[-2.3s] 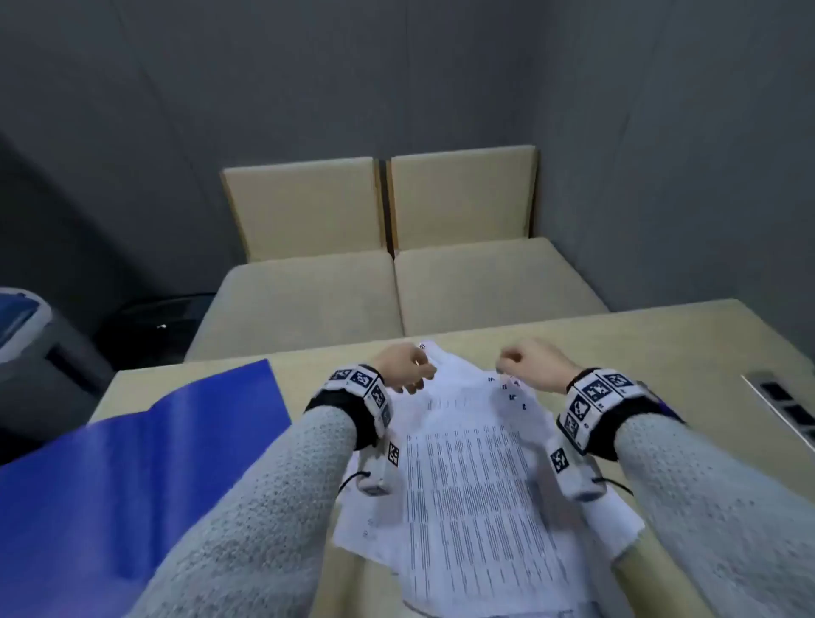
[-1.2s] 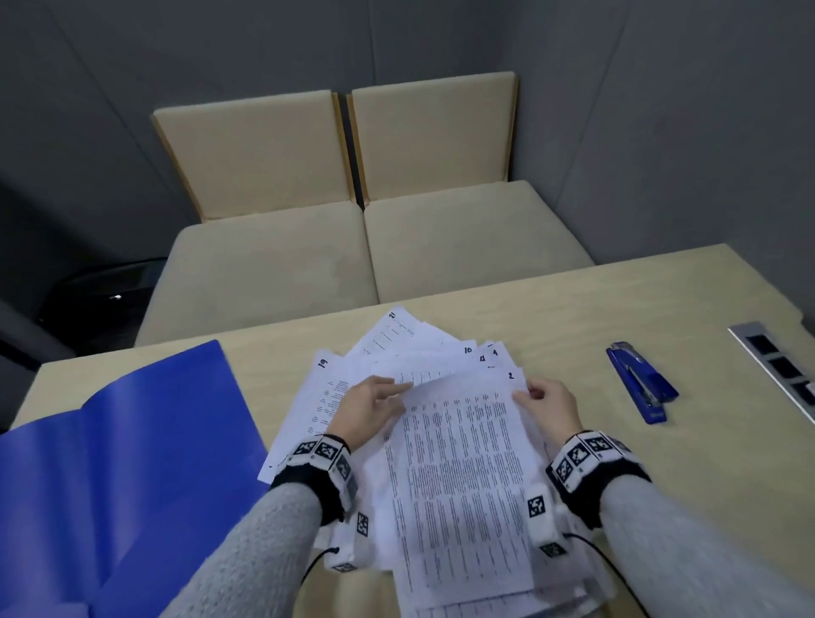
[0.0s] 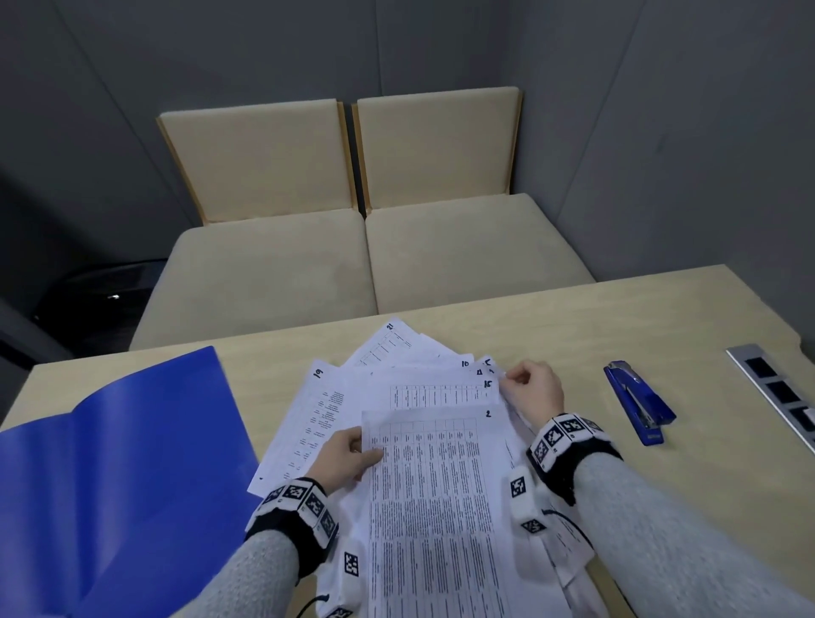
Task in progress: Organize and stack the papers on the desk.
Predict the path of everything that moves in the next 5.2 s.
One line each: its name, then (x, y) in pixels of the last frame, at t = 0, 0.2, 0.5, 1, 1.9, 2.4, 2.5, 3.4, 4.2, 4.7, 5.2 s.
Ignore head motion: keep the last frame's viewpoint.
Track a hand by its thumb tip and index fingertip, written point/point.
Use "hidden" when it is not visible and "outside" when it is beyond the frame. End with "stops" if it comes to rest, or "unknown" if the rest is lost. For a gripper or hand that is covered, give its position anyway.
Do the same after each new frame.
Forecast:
printed sheet numbered 1: hidden hidden (524, 376) (530, 483) (423, 545) (460, 550) (459, 557) (458, 556) (453, 568) (459, 554) (459, 526)
printed sheet numbered 2: (436, 516) (437, 516) (436, 520) (401, 526) (431, 420) hidden hidden hidden (449, 441) hidden hidden
fanned pile of numbered papers: (401, 427) (401, 431) (397, 453) (397, 453) (397, 453) (397, 453) (397, 453) (397, 453) (397, 453) (405, 422) (409, 406)
left hand: (380, 453)/(380, 448) (381, 445)/(380, 447) (365, 438)/(372, 441) (357, 439)/(371, 441) (378, 448)/(378, 441) (392, 415)/(396, 446) (390, 413)/(393, 436) (375, 425)/(389, 420) (419, 455)/(407, 450) (413, 431)/(418, 425) (450, 393)/(442, 389)
right hand: (500, 381)/(505, 383) (504, 379)/(513, 394) (605, 321)/(596, 330) (574, 377)/(562, 378) (473, 441)/(488, 419) (513, 453)/(512, 455) (514, 461)/(513, 465) (506, 449)/(502, 433) (502, 469)/(497, 422) (478, 455)/(483, 449) (496, 434)/(508, 438)

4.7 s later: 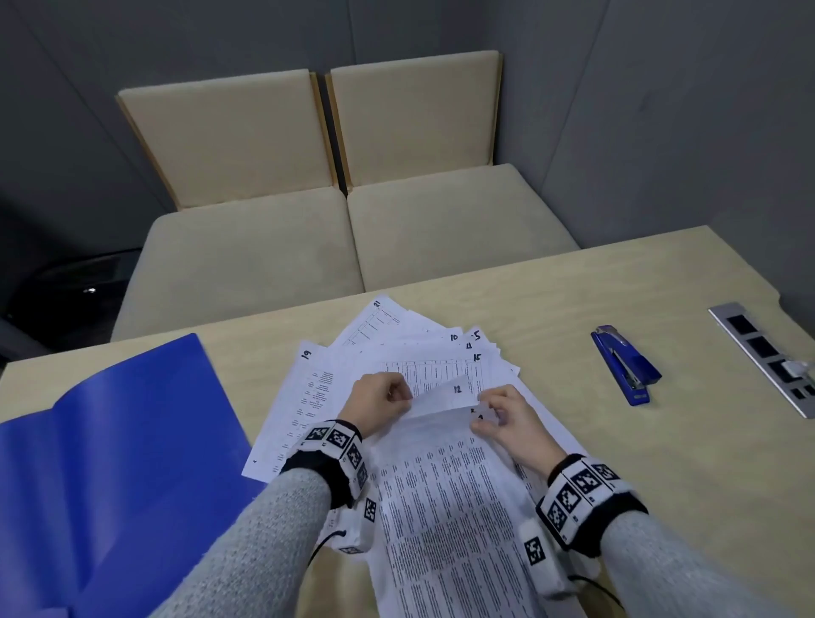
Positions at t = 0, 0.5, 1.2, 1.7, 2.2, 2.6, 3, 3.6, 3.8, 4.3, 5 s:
printed sheet numbered 1: (456, 520) (455, 493) (455, 490) (457, 496) (460, 500) (458, 512) (468, 499) (472, 503) (476, 501) (487, 497) (489, 497)
printed sheet numbered 4: hidden hidden hidden hidden (421, 366) (362, 260) (398, 345) (438, 415) (449, 404) (463, 400) (465, 398)
left hand: (405, 406)/(409, 399) (440, 366)/(432, 363) (436, 382)/(423, 384) (423, 385)/(432, 373) (412, 355)/(409, 362) (288, 212)/(299, 213) (373, 268)/(377, 279) (441, 402)/(439, 410) (441, 374)/(441, 386) (441, 384)/(443, 376) (449, 376)/(461, 375)
right hand: (471, 425)/(476, 418) (487, 404)/(499, 407) (474, 400)/(482, 407) (478, 410)/(487, 418) (481, 409)/(487, 415) (481, 409)/(481, 404) (527, 390)/(517, 384) (470, 413)/(478, 419) (478, 407)/(485, 416) (491, 410)/(496, 415) (494, 406)/(505, 416)

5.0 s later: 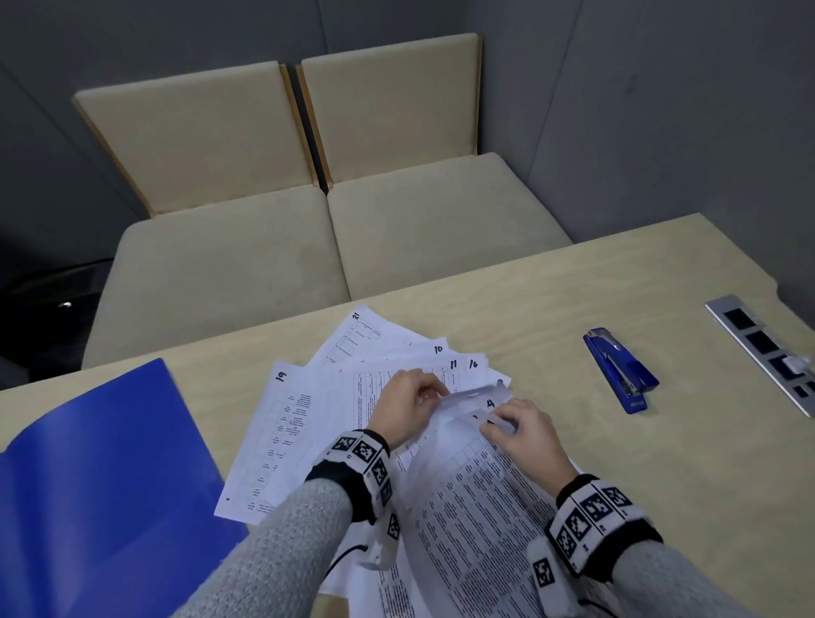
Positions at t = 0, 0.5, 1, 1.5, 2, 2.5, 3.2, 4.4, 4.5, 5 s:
printed sheet numbered 1: (481, 525) (481, 524) (478, 529) (474, 528) (472, 525) (472, 524) (462, 524) stops
fanned pile of numbered papers: (369, 414) (374, 415) (372, 414) (372, 414) (374, 413) (375, 417) (377, 418) (382, 417) (387, 415) (393, 414)
left hand: (434, 395)/(447, 393) (435, 383)/(440, 366) (420, 390)/(411, 363) (419, 394)/(414, 365) (423, 402)/(419, 391) (417, 403)/(419, 397) (405, 377)/(395, 383) (411, 361)/(414, 370) (408, 359)/(422, 331) (396, 373)/(393, 378)
right hand: (483, 424)/(495, 435) (479, 416)/(486, 425) (475, 429)/(482, 438) (475, 429)/(479, 438) (479, 428)/(482, 437) (466, 424)/(471, 435) (455, 427)/(456, 431) stops

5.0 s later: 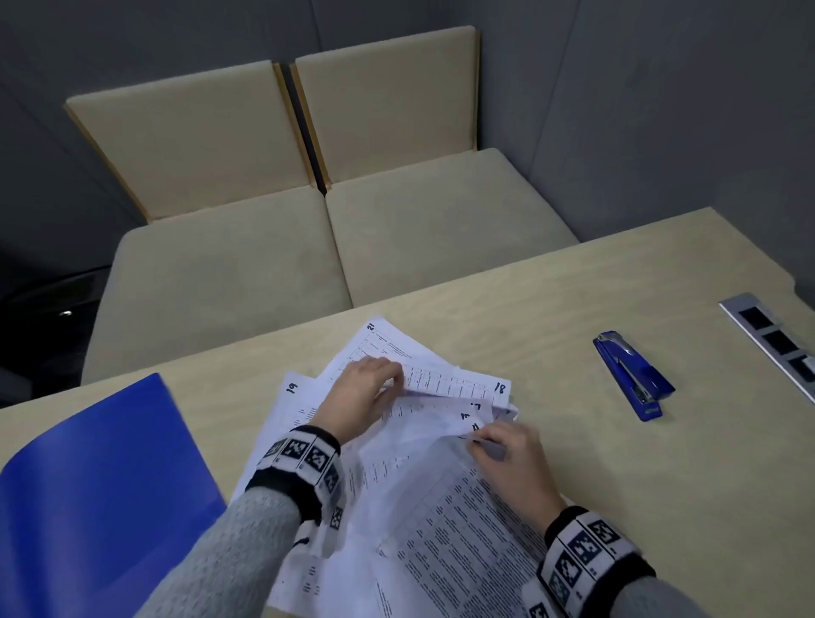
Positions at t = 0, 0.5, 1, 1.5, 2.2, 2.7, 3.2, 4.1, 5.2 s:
printed sheet numbered 1: (471, 542) (469, 541) (475, 548) (457, 559) (452, 572) (439, 564) (433, 547) (423, 551) (426, 564)
fanned pile of numbered papers: (397, 427) (396, 430) (397, 436) (392, 445) (389, 454) (383, 453) (374, 450) (370, 451) (378, 457)
left hand: (400, 385)/(397, 391) (406, 370)/(402, 366) (393, 429)/(393, 430) (354, 423)/(357, 431) (337, 390)/(328, 414) (332, 421)/(332, 421) (337, 407)/(327, 393) (326, 430)/(318, 434) (337, 438)/(332, 431)
right hand: (465, 441)/(467, 448) (471, 446)/(469, 448) (471, 445)/(475, 448) (447, 470)/(444, 471) (432, 487)/(434, 493) (433, 466)/(433, 470) (421, 448)/(422, 456) (415, 442)/(409, 445) (410, 470)/(427, 484)

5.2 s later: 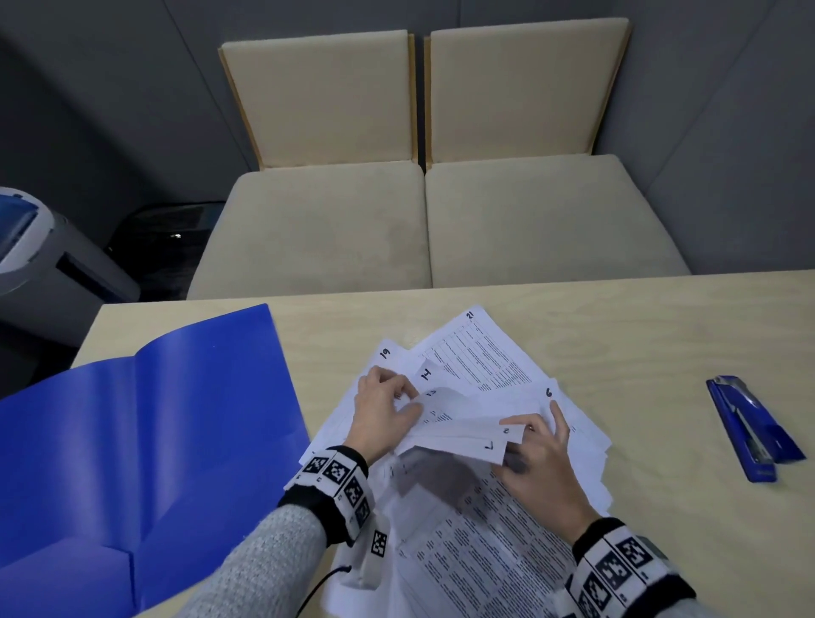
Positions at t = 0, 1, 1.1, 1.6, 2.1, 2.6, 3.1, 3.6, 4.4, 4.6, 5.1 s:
printed sheet numbered 1: (490, 548) (504, 551) (504, 552) (504, 559) (519, 567) (523, 541) (523, 532) (511, 525) (508, 507) (511, 503) (516, 535)
printed sheet numbered 3: hidden hidden hidden hidden hidden hidden hidden hidden (478, 362) (476, 349) (404, 240)
fanned pile of numbered papers: (458, 433) (482, 435) (483, 436) (490, 445) (502, 445) (496, 438) (501, 424) (491, 420) (473, 423) (469, 424) (479, 482)
left hand: (421, 405)/(418, 397) (403, 390)/(386, 367) (401, 382)/(393, 374) (470, 429)/(465, 439) (478, 428)/(468, 415) (449, 409)/(457, 415) (458, 371)/(449, 341) (433, 349)/(427, 353) (434, 370)/(420, 346) (417, 342)/(413, 344) (299, 250)/(298, 253)
right hand: (490, 455)/(502, 473) (503, 458)/(499, 463) (500, 460)/(498, 462) (496, 460)/(501, 470) (524, 479)/(505, 460) (536, 441)/(534, 444) (524, 444)/(522, 447) (514, 439)/(510, 442) (511, 413)/(517, 421) (521, 407)/(537, 425) (533, 425)/(539, 429)

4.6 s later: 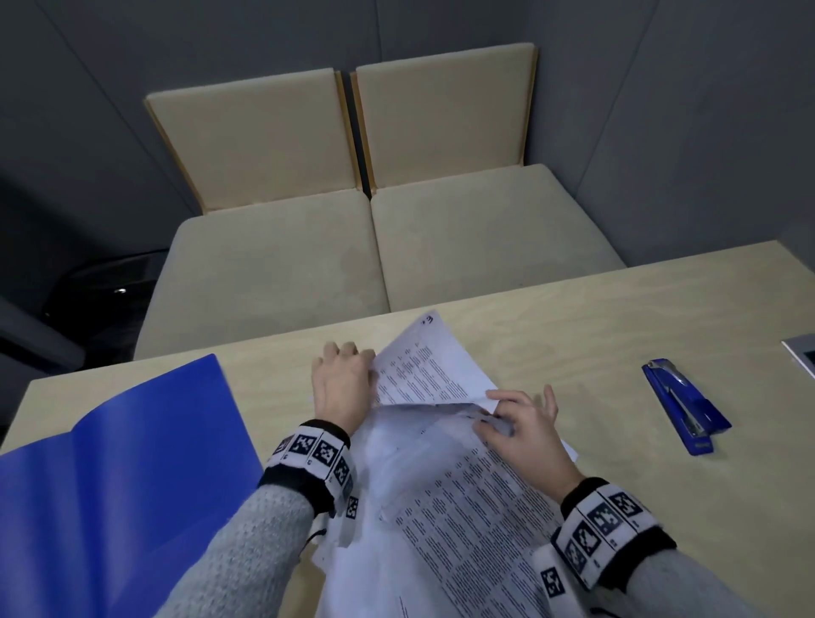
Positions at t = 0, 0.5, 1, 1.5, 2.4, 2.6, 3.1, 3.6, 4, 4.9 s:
printed sheet numbered 1: (474, 520) (482, 552) (494, 593) (497, 588) (490, 595) (489, 597) outside outside outside (514, 616)
printed sheet numbered 2: hidden hidden (463, 462) (427, 490) (432, 502) (431, 507) (449, 494) (469, 480) hidden hidden
printed sheet numbered 3: (427, 370) (326, 281) (368, 345) (412, 433) (423, 457) (418, 464) (426, 469) (463, 474) (495, 478) (476, 491)
fanned pile of numbered papers: (420, 449) (440, 529) stops
left hand: (368, 372)/(365, 374) (219, 306)/(219, 308) (280, 324)/(279, 335) (384, 441)/(378, 447) (401, 454)/(392, 466) (397, 459)/(389, 469) (417, 501)/(417, 476) (418, 494)/(417, 493) (461, 452)/(448, 472) (430, 493)/(440, 503)
right hand: (473, 421)/(488, 437) (485, 437)/(491, 441) (559, 463)/(548, 443) (510, 457)/(514, 443) (502, 488)/(512, 462) (506, 494)/(516, 479) (541, 518)/(538, 514) (520, 519)/(529, 513) (557, 531)/(583, 521) (544, 509)/(550, 492)

